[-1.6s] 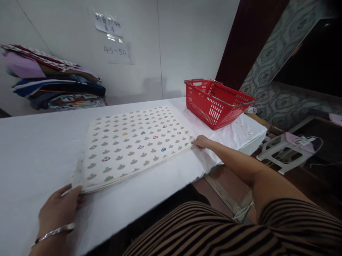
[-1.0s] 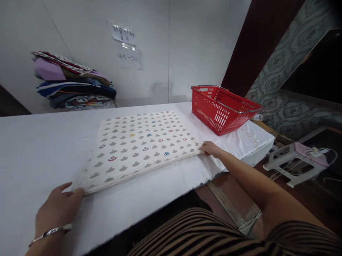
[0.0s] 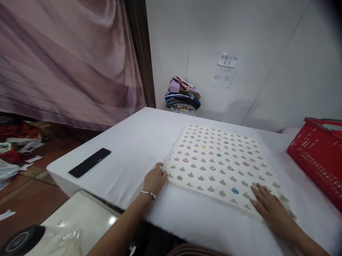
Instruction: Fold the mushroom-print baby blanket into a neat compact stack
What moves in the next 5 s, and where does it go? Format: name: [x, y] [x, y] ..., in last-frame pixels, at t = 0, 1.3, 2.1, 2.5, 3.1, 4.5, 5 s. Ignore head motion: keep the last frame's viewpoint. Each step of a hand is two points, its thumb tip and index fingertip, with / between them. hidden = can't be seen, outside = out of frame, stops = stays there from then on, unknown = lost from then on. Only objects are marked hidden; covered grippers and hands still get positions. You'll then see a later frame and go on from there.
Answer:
left hand: [164, 172]/[163, 166] [174, 151]/[174, 151] [173, 150]/[173, 153] [174, 150]/[174, 153] [174, 150]/[175, 156] [173, 152]/[173, 154] [174, 152]/[174, 153]
right hand: [254, 202]/[248, 187] [181, 141]/[177, 139] [179, 142]/[177, 144] stops

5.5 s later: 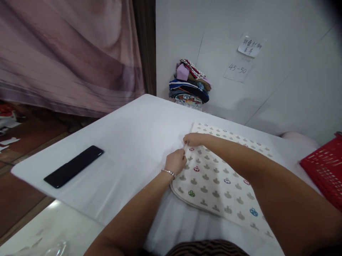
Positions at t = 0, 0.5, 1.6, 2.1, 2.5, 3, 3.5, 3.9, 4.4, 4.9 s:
left hand: [183, 157]/[184, 155] [185, 158]/[186, 157] [183, 157]/[186, 157] [184, 158]/[186, 157] [184, 157]/[185, 158] [181, 156]/[183, 153] [184, 147]/[181, 154] [185, 146]/[183, 149] [184, 148]/[184, 150] [185, 149]/[184, 150]
right hand: [190, 144]/[185, 146] [192, 146]/[189, 146] [192, 145]/[188, 146] [192, 146]/[188, 147] [192, 146]/[189, 147] [189, 144]/[185, 144] [187, 144]/[184, 145] [187, 143]/[183, 145] [192, 136]/[189, 138] [192, 130]/[192, 132]

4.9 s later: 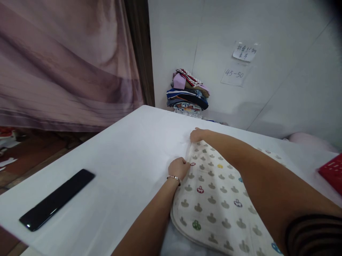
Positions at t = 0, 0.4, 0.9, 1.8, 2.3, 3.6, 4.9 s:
mushroom-print baby blanket: [236, 183] [236, 183] [236, 182] [233, 180] [232, 179] [230, 179] [242, 179]
right hand: [193, 141]/[194, 142] [196, 140]/[194, 142] [194, 139]/[192, 139] [192, 128]/[196, 131] [194, 133]/[193, 130] [192, 129]/[190, 127] [206, 146]/[208, 140]

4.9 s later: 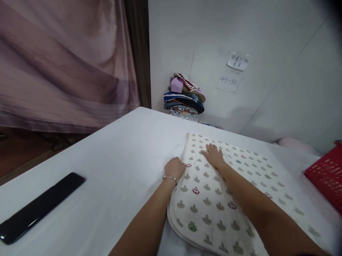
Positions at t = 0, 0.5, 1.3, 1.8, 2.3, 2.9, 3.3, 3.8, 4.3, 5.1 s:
right hand: [201, 149]/[204, 144] [227, 154]/[228, 150] [214, 149]/[215, 144] [193, 145]/[189, 142] [190, 148]/[188, 150] [188, 148]/[185, 148] [190, 147]/[189, 149] [188, 147]/[187, 149] [188, 147]/[187, 148] [190, 143]/[188, 139]

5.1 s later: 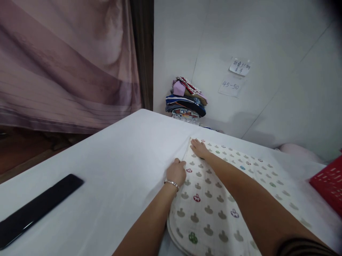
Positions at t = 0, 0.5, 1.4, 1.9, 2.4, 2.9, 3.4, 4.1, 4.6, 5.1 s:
mushroom-print baby blanket: [237, 188] [237, 189] [235, 187] [239, 192] [255, 209] [256, 211] [257, 213] stops
left hand: [181, 169]/[186, 165] [181, 169]/[185, 165] [182, 164]/[184, 160] [182, 171]/[181, 164] [170, 210]/[168, 209] [171, 222]/[168, 226] [170, 223]/[168, 227] stops
right hand: [191, 146]/[189, 142] [189, 147]/[189, 141] [265, 224]/[263, 206] [296, 250]/[287, 228] outside outside [177, 230]/[178, 230] [174, 239]/[174, 234] [177, 234]/[174, 229] [174, 239]/[171, 232]

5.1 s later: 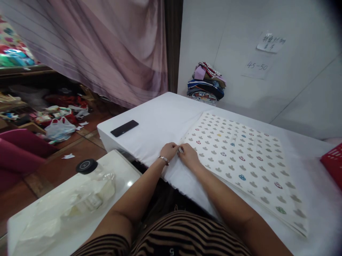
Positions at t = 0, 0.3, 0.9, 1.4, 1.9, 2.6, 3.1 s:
right hand: [180, 152]/[179, 149] [184, 148]/[182, 147] [187, 147]/[184, 145] [186, 148]/[182, 145] [184, 149]/[179, 146] [180, 157]/[175, 151] [192, 173]/[187, 162]

